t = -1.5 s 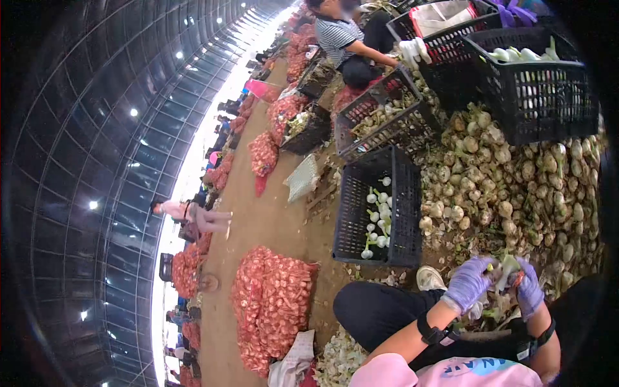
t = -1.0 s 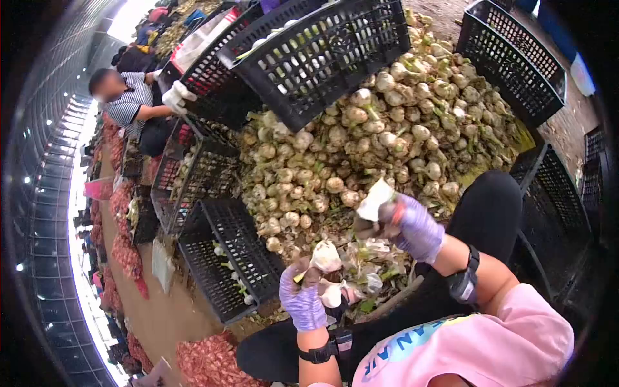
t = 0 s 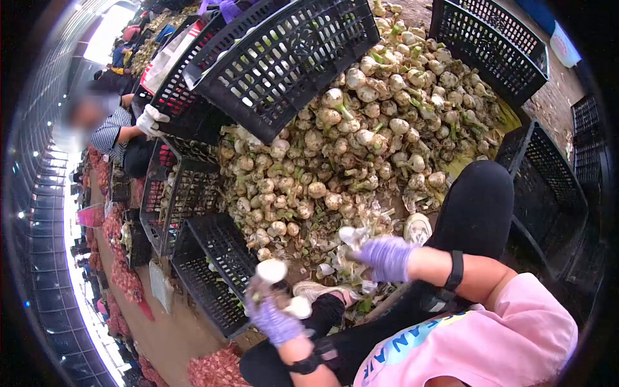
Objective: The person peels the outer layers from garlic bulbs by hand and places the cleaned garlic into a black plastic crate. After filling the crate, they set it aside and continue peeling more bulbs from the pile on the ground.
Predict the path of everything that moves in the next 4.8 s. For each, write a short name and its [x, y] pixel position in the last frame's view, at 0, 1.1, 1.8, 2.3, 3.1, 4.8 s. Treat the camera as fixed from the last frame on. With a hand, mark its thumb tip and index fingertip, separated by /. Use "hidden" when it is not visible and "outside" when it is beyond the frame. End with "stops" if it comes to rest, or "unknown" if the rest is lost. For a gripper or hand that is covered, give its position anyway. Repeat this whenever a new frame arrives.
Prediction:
garlic bulb with stem: hidden [331, 221] [337, 266] [349, 259] [327, 259] [176, 80]
left hand: [266, 288]/[255, 281] [344, 230]/[309, 206] [345, 279]/[324, 251] [327, 261]/[325, 249] [320, 278]/[314, 265] [130, 145]/[155, 114]
right hand: [368, 272]/[355, 258] [352, 226]/[351, 207] [357, 261]/[354, 252] [357, 256]/[345, 253] [371, 217]/[361, 227] [353, 256]/[349, 249]

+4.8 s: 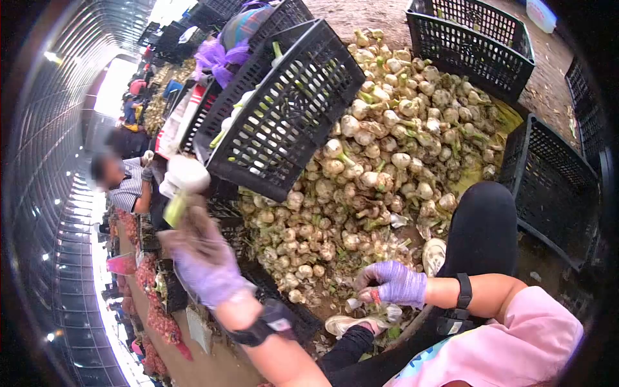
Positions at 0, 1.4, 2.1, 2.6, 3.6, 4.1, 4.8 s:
garlic bulb with stem: hidden [350, 306] [353, 299] [353, 306] [315, 297] [348, 303] [205, 124]
left hand: [163, 235]/[177, 206] [378, 316]/[335, 293] [361, 315]/[334, 288] [325, 300]/[349, 291] [308, 313]/[301, 297] [332, 319]/[324, 304] [282, 210]/[276, 199]
right hand: [359, 298]/[358, 292] [356, 294]/[349, 290] [357, 287]/[364, 277] [370, 293]/[365, 290] [369, 276]/[362, 237] [380, 244]/[376, 234] [383, 294]/[374, 279]

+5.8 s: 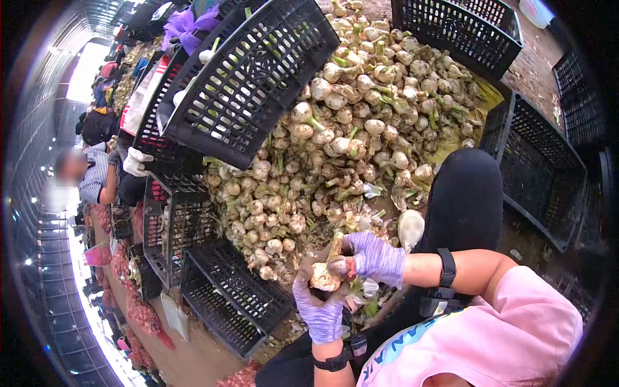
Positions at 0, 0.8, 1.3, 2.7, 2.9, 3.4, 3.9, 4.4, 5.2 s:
garlic bulb with stem: [326, 275] [325, 269] [327, 280] [311, 260] [309, 273] [317, 261] [327, 272] [303, 255] [326, 268]
left hand: [354, 290]/[308, 266] [325, 277]/[310, 253] [359, 286]/[310, 263] [317, 276]/[307, 274] [303, 288]/[293, 290] [314, 279]/[306, 274] [319, 288]/[311, 283] [298, 239]/[293, 234] [321, 250]/[310, 238]
right hand: [329, 267]/[326, 263] [339, 263]/[332, 247] [335, 269]/[330, 261] [343, 239]/[335, 244] [366, 194]/[351, 184] [335, 269]/[330, 248] [340, 242]/[339, 235] [352, 267]/[351, 258] [338, 247]/[329, 236]

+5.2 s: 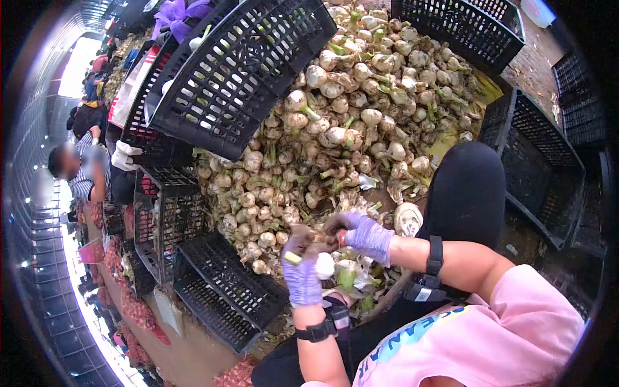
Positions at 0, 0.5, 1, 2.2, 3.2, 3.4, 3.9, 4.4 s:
garlic bulb with stem: [322, 265] [180, 204] hidden hidden hidden hidden hidden hidden
garlic bulb with stem: hidden hidden hidden [324, 280] [316, 268] [322, 271] [295, 277] [135, 119]
left hand: [317, 246]/[306, 232] [148, 223]/[170, 200] [305, 237]/[301, 228] [349, 289]/[303, 274] [298, 280]/[306, 256] [302, 266]/[306, 255] [270, 274]/[280, 261] [132, 197]/[141, 162]
right hand: [335, 243]/[325, 230] [332, 241]/[324, 229] [333, 219]/[334, 219] [333, 272]/[331, 264] [341, 250]/[329, 254] [341, 279]/[323, 274] [354, 264]/[341, 237] [329, 257]/[328, 251]

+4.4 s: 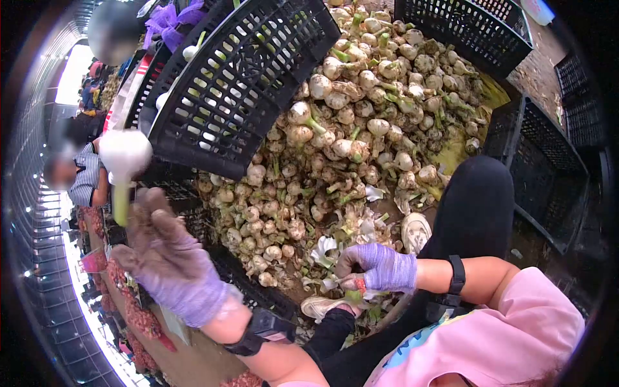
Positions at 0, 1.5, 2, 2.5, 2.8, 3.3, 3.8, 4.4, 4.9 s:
left hand: [133, 245]/[137, 202] [355, 309]/[324, 292] [300, 311]/[338, 281] [309, 302]/[325, 277] [333, 314]/[310, 285] [354, 309]/[317, 292] [334, 310]/[320, 285] [340, 308]/[328, 287] [340, 306]/[326, 298]
right hand: [342, 285]/[340, 277] [342, 300]/[340, 293] [348, 298]/[340, 286] [347, 288]/[335, 282] [349, 255]/[345, 261] [343, 295]/[339, 279] [345, 294]/[341, 278] [347, 271]/[342, 266] [345, 275]/[344, 263]

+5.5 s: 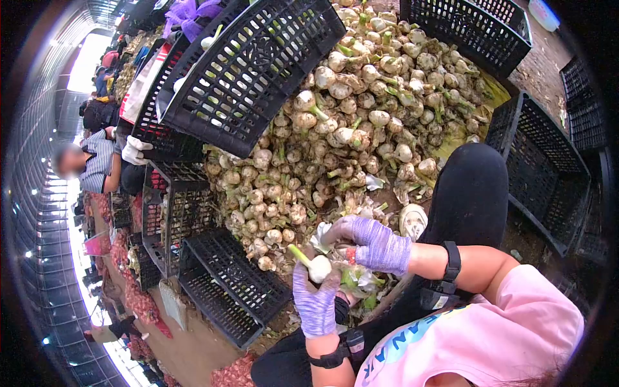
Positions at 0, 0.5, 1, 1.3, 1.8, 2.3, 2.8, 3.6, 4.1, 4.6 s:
garlic bulb with stem: [319, 268] [329, 268] [329, 256] [320, 262] [316, 256] [327, 265] [318, 272] [324, 271] hidden hidden
left hand: [334, 273]/[312, 252] [350, 278]/[310, 247] [316, 270]/[318, 252] [303, 263]/[308, 248] [322, 266]/[313, 256] [322, 277]/[317, 255] [311, 287]/[300, 278] [318, 280]/[315, 269] [256, 262]/[253, 258] [288, 236]/[278, 241]
right hand: [335, 259]/[327, 244] [336, 259]/[335, 255] [341, 255]/[336, 241] [342, 249]/[332, 244] [343, 268]/[339, 248] [339, 255]/[334, 251] [355, 203]/[358, 207] [335, 241]/[337, 242] [332, 261]/[342, 252] [334, 252]/[328, 242]

